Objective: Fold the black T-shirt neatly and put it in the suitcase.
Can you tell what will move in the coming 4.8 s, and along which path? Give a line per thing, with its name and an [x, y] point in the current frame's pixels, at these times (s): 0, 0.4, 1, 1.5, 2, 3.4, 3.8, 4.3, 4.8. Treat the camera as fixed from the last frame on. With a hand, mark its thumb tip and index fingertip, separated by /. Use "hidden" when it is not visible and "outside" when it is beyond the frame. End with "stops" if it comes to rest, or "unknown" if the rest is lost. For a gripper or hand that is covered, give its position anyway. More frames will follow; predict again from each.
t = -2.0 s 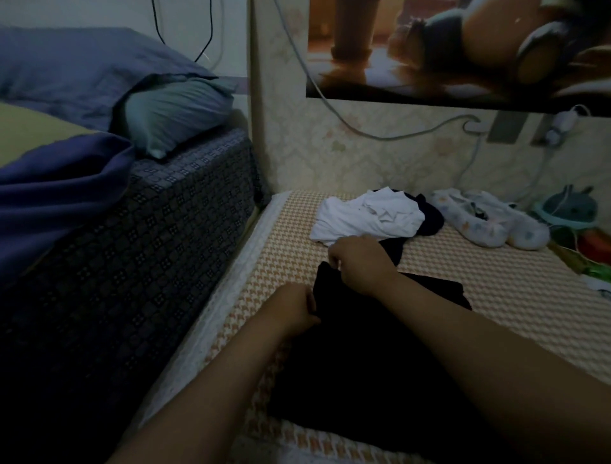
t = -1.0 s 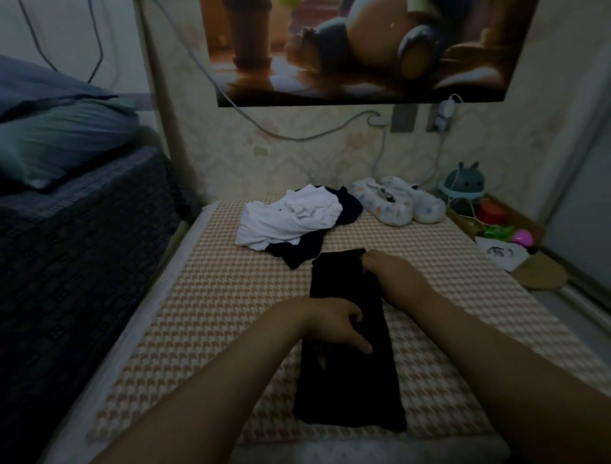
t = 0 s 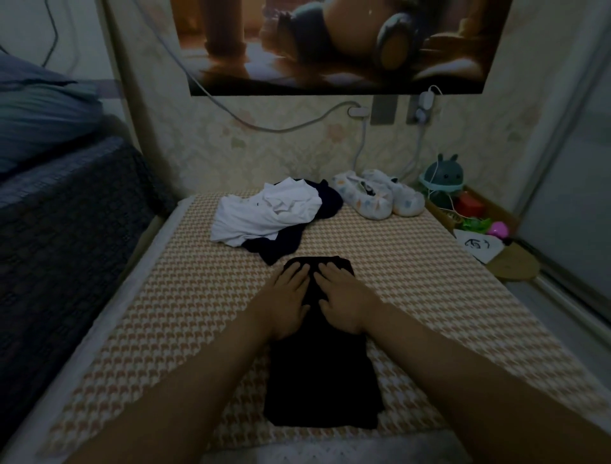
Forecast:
black T-shirt: [320, 344] [318, 337] [316, 334] [325, 302] [318, 293] [320, 307] [319, 319] [371, 336] [485, 299]
left hand: [309, 308]/[303, 281] [319, 380]/[315, 317] [294, 390]/[313, 362] [297, 284]/[299, 266] [321, 344]/[314, 290] [306, 281]/[304, 293] [307, 285]/[295, 278] [372, 307]/[354, 287] [474, 332]/[475, 311]
right hand: [319, 298]/[317, 268] [306, 354]/[316, 308] [332, 433]/[315, 347] [343, 291]/[347, 298] [329, 316]/[322, 299] [330, 288]/[327, 275] [330, 314]/[332, 290] [372, 354]/[366, 304] [504, 325]/[499, 305]

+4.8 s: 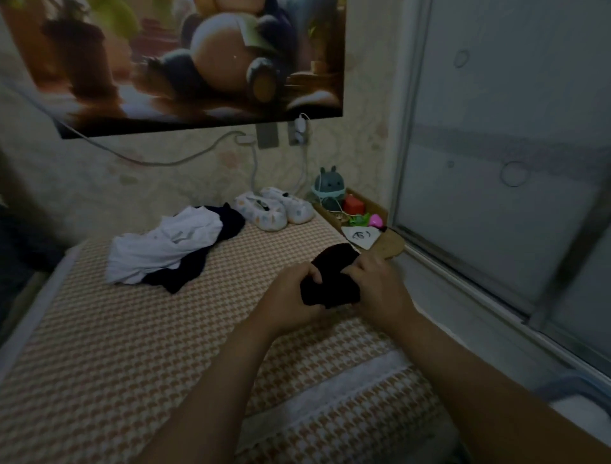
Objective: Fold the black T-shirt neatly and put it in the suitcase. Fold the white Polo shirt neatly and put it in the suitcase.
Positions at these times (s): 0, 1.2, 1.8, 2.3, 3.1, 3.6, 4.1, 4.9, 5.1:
black T-shirt: [332, 276] [355, 322] [443, 321] outside outside outside outside outside hidden
left hand: [324, 302]/[321, 286] [349, 346]/[350, 305] [428, 331]/[420, 312] [589, 394]/[591, 370] outside outside outside [493, 309]/[484, 297] [371, 266]/[364, 257]
right hand: [352, 292]/[346, 279] [359, 338]/[354, 296] [424, 333]/[422, 312] [577, 393]/[594, 336] outside outside outside [507, 326]/[500, 311] [388, 280]/[386, 268]

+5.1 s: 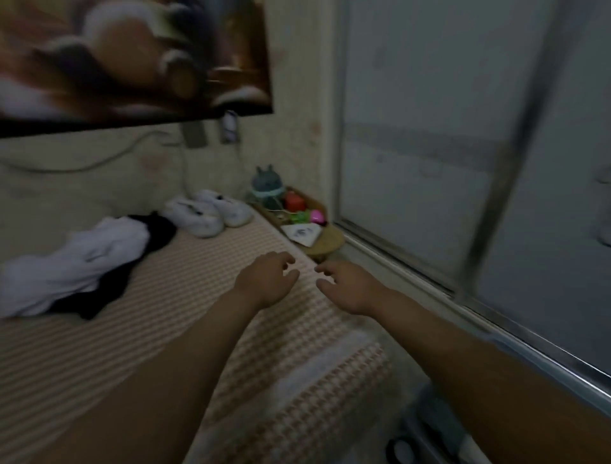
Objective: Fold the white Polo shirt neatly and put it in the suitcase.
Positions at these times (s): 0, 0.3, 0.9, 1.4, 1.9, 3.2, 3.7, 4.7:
white polo shirt: [72, 263] [72, 263] [77, 257] [57, 293] [100, 399] [131, 374] [130, 298] [136, 350]
left hand: [299, 268]/[294, 258] [143, 270]/[140, 260] [64, 284]/[63, 271] [69, 320]/[70, 306] [57, 398]/[50, 421] [111, 334]/[119, 327] [82, 295]/[50, 262] [93, 387]/[112, 366]
right hand: [315, 280]/[315, 267] [157, 283]/[166, 268] [95, 275]/[84, 244] [111, 294]/[130, 303] [52, 403]/[103, 403] [155, 325]/[167, 328] [173, 254]/[183, 228] [194, 346]/[169, 345]

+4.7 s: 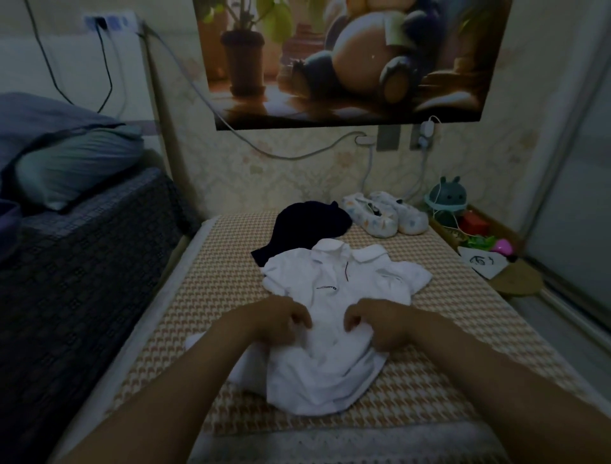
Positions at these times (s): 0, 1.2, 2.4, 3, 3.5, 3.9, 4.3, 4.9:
white polo shirt: [327, 320] [349, 330] [358, 325] [322, 312] [330, 309] [332, 308] [323, 312] [318, 310]
left hand: [300, 338]/[311, 326] [369, 287]/[374, 283] [334, 249]/[331, 256] [290, 232]/[273, 213] [350, 291]/[344, 259] [359, 290]/[354, 273] [370, 310]/[359, 310] [387, 290]/[379, 292]
right hand: [375, 340]/[352, 329] [411, 280]/[412, 270] [401, 264]/[416, 251] [356, 249]/[361, 230] [419, 248]/[422, 249] [381, 283]/[375, 268] [394, 297]/[391, 279] [428, 289]/[429, 281]

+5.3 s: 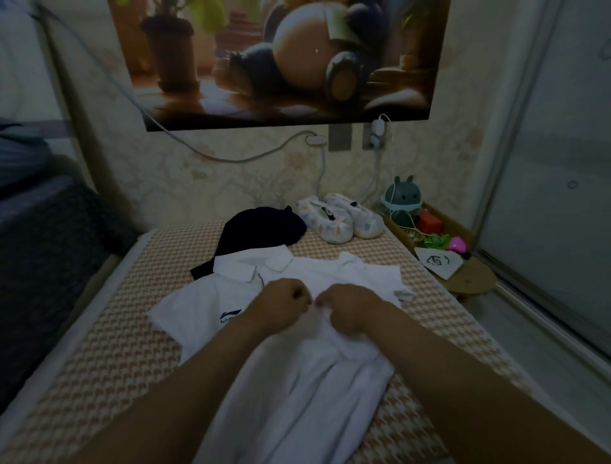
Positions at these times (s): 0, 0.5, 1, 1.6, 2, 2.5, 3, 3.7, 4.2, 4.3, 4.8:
white polo shirt: [291, 354] [291, 347] [281, 345] [271, 347] [263, 351] [278, 350] [261, 336] [259, 339] [277, 330] [279, 325] [268, 331]
left hand: [305, 295]/[307, 303] [171, 318]/[152, 319] [134, 263]/[121, 264] [136, 324]/[133, 325] [67, 306]/[70, 290] [163, 309]/[157, 319] [146, 271]/[147, 276] [218, 299]/[215, 287] [268, 250]/[262, 244] [261, 238]/[259, 238] [296, 277]/[294, 256]
right hand: [329, 311]/[319, 300] [190, 321]/[204, 310] [209, 321]/[209, 306] [149, 341]/[171, 325] [133, 346]/[151, 357] [199, 309]/[200, 315] [223, 255]/[232, 250] [286, 270]/[286, 263] [321, 259]/[328, 258] [330, 249]/[334, 251] [322, 275]/[320, 261]

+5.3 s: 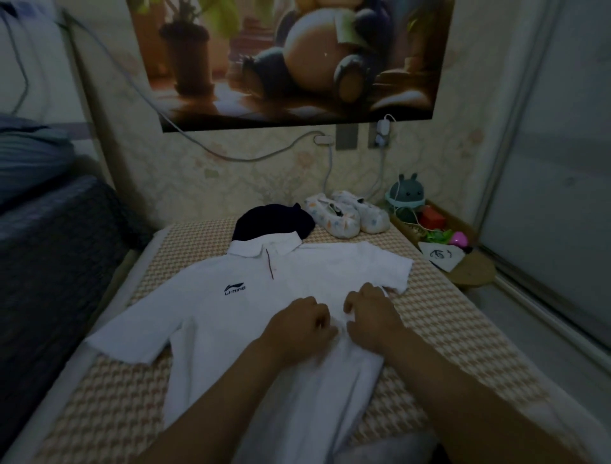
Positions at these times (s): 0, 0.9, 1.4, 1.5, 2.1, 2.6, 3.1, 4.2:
white polo shirt: [272, 335] [282, 375] [278, 380] [276, 385] [272, 316] [266, 317] [265, 320] [264, 310]
left hand: [338, 327]/[322, 326] [291, 458]/[268, 404] outside outside [183, 299]/[195, 275] [200, 331]/[196, 294] [189, 287]/[185, 290] [209, 275]/[212, 268]
right hand: [351, 320]/[348, 308] [374, 409]/[338, 372] [352, 426]/[325, 383] [349, 434]/[328, 400] [338, 287]/[338, 269] [287, 309]/[292, 309] [311, 277]/[305, 265] [264, 269]/[260, 264]

